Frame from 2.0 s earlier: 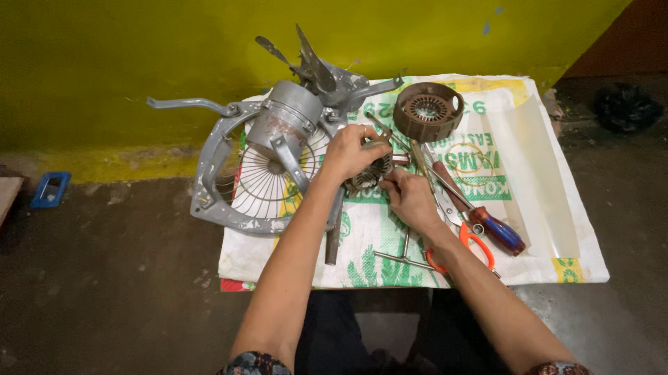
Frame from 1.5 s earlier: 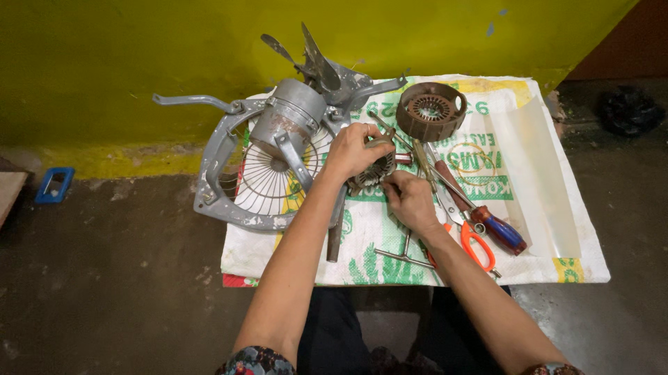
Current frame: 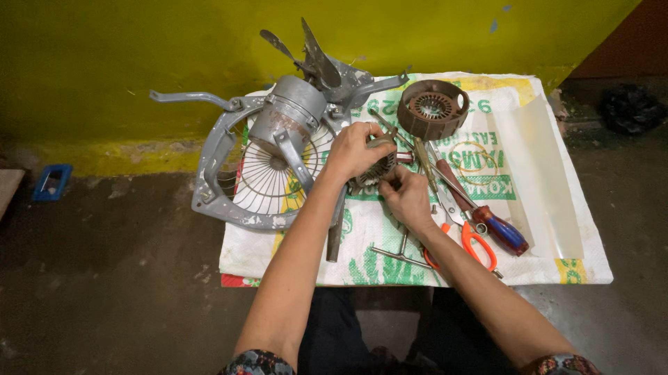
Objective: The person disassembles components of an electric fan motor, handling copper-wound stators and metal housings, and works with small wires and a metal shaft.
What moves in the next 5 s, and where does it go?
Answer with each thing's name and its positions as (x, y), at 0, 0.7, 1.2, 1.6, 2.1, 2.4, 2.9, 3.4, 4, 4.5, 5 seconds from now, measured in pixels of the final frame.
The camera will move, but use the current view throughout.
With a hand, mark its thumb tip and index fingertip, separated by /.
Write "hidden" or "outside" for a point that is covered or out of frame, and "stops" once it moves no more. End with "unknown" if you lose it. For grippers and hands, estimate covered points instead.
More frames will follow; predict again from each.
left hand: (392, 149)/(380, 141) (394, 149)/(380, 140) (392, 149)/(379, 138) (393, 148)/(379, 140) (393, 149)/(380, 142) (391, 148)/(380, 140) (393, 149)/(381, 140) (395, 149)/(369, 151) (396, 149)/(366, 152) (394, 150)/(369, 154) (385, 147)/(360, 142)
right hand: (385, 183)/(386, 183) (384, 187)/(385, 183) (383, 185)/(390, 176) (388, 183)/(389, 181) (388, 183)/(394, 179) (387, 181)/(395, 180) (385, 179)/(395, 177) (393, 179)/(397, 173) (388, 179)/(396, 177) (385, 181)/(395, 177) (397, 163)/(400, 164)

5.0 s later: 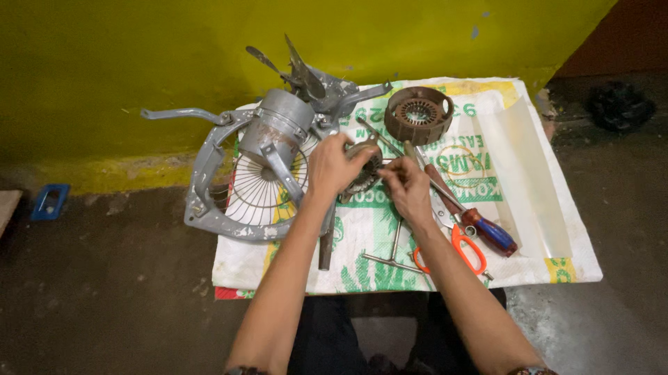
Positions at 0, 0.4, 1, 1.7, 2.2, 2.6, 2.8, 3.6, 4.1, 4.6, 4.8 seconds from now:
slotted stator ring with mounting lugs: (360, 168) (358, 169) (379, 148) (380, 162) (385, 184) (381, 189) (380, 190) (365, 172) (371, 174) stops
left hand: (371, 155)/(347, 151) (363, 169)/(354, 151) (362, 138)/(362, 121) (369, 166)/(365, 150) (380, 208)/(376, 204) (374, 215)/(372, 215) (373, 214)/(370, 215) (347, 157)/(346, 157) (359, 162)/(353, 151) (359, 164)/(356, 155) (358, 163)/(356, 156)
right hand: (383, 170)/(386, 171) (413, 156)/(405, 158) (432, 160)/(406, 151) (412, 159)/(402, 170) (432, 162)/(406, 156) (413, 164)/(396, 161) (411, 164)/(394, 162) (395, 167)/(393, 163) (389, 171)/(390, 162) (390, 173)/(389, 170) (389, 173)/(388, 169)

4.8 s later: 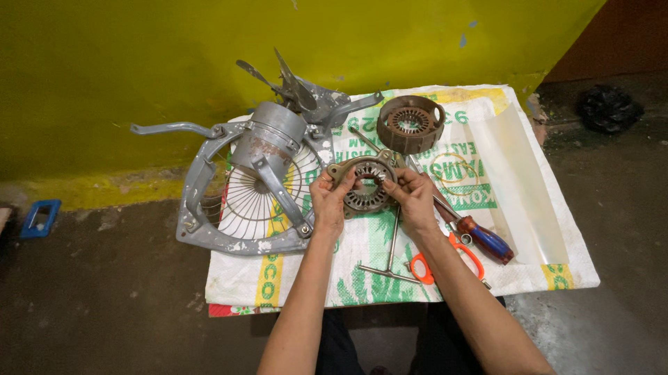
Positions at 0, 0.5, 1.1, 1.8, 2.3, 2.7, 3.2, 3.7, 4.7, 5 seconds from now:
right hand: (385, 182)/(384, 178) (382, 187)/(381, 178) (386, 180)/(383, 177) (382, 183)/(380, 174) (383, 183)/(381, 175) (386, 180)/(382, 175) (383, 177)/(382, 183) (390, 174)/(382, 183) (385, 190)/(399, 167) (385, 191)/(390, 184)

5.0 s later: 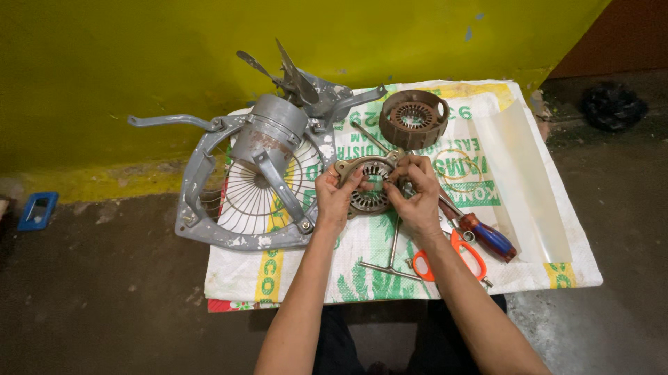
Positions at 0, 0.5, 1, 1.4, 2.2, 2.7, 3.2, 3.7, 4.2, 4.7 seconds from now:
left hand: (360, 170)/(358, 164) (361, 170)/(359, 164) (360, 171)/(358, 163) (361, 172)/(359, 165) (362, 171)/(360, 166) (361, 174)/(358, 167) (361, 174)/(358, 169) (355, 165)/(341, 151) (365, 157)/(356, 162) (369, 166)/(366, 156)
right hand: (387, 187)/(393, 180) (388, 186)/(393, 177) (388, 187)/(391, 176) (394, 172)/(401, 159) (384, 194)/(386, 172) (383, 192)/(381, 175) (390, 179)/(383, 180) (410, 169)/(390, 158) (370, 206)/(376, 181) (388, 172)/(380, 157)

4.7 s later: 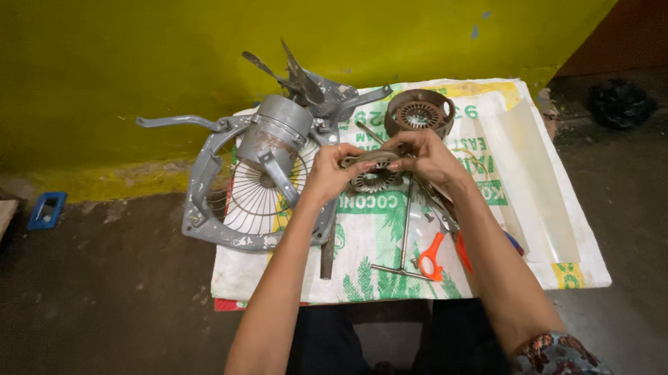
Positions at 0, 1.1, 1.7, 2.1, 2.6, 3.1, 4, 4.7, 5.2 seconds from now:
slotted stator ring with mounting lugs: (373, 172) (369, 170) (368, 167) (371, 169) (372, 168) (370, 169) (368, 167) (352, 168) (352, 167)
left hand: (372, 164)/(369, 155) (365, 177)/(361, 159) (360, 169)/(356, 152) (352, 165)/(358, 161) (355, 164)/(359, 162) (358, 167)/(360, 163) (358, 170)/(356, 165) (356, 173)/(341, 155) (344, 165)/(329, 146)
right hand: (391, 170)/(383, 155) (398, 174)/(401, 157) (398, 172)/(401, 157) (404, 165)/(406, 154) (403, 165)/(407, 160) (402, 168)/(403, 164) (397, 176)/(396, 171) (400, 171)/(402, 165) (401, 172)/(403, 167)

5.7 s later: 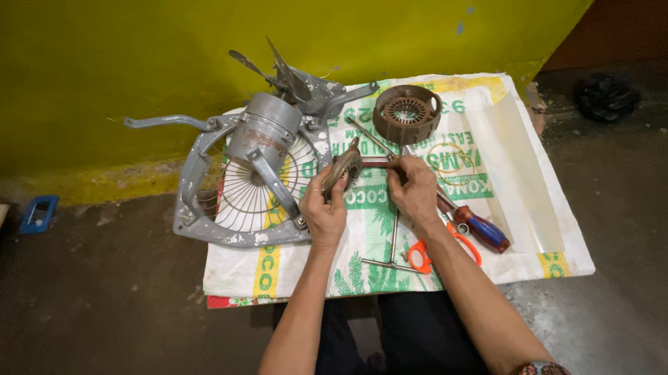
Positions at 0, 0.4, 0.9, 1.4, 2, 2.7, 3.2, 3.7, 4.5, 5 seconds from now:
steel T-handle socket wrench: (395, 237) (395, 237) (395, 237) (395, 228) (382, 220) (416, 238) (419, 239) (428, 227) (456, 178) (456, 178)
small white insulation strip: hidden hidden hidden hidden hidden (396, 195) (387, 194) (382, 194) stops
left hand: (340, 180)/(330, 168) (336, 175)/(322, 164) (345, 163)/(325, 141) (401, 226)/(393, 211) (389, 218)/(383, 203) (395, 204)/(396, 189) (386, 194)/(382, 202) (383, 194)/(379, 203) (380, 198)/(381, 201) (376, 196)/(380, 194)
right hand: (392, 172)/(393, 167) (394, 171)/(394, 165) (412, 192)/(413, 181) (400, 193)/(411, 181) (407, 212)/(409, 191) (396, 198)/(400, 195) (409, 200)/(418, 191) (404, 186)/(404, 183) (393, 182)/(392, 175) (387, 196)/(385, 196)

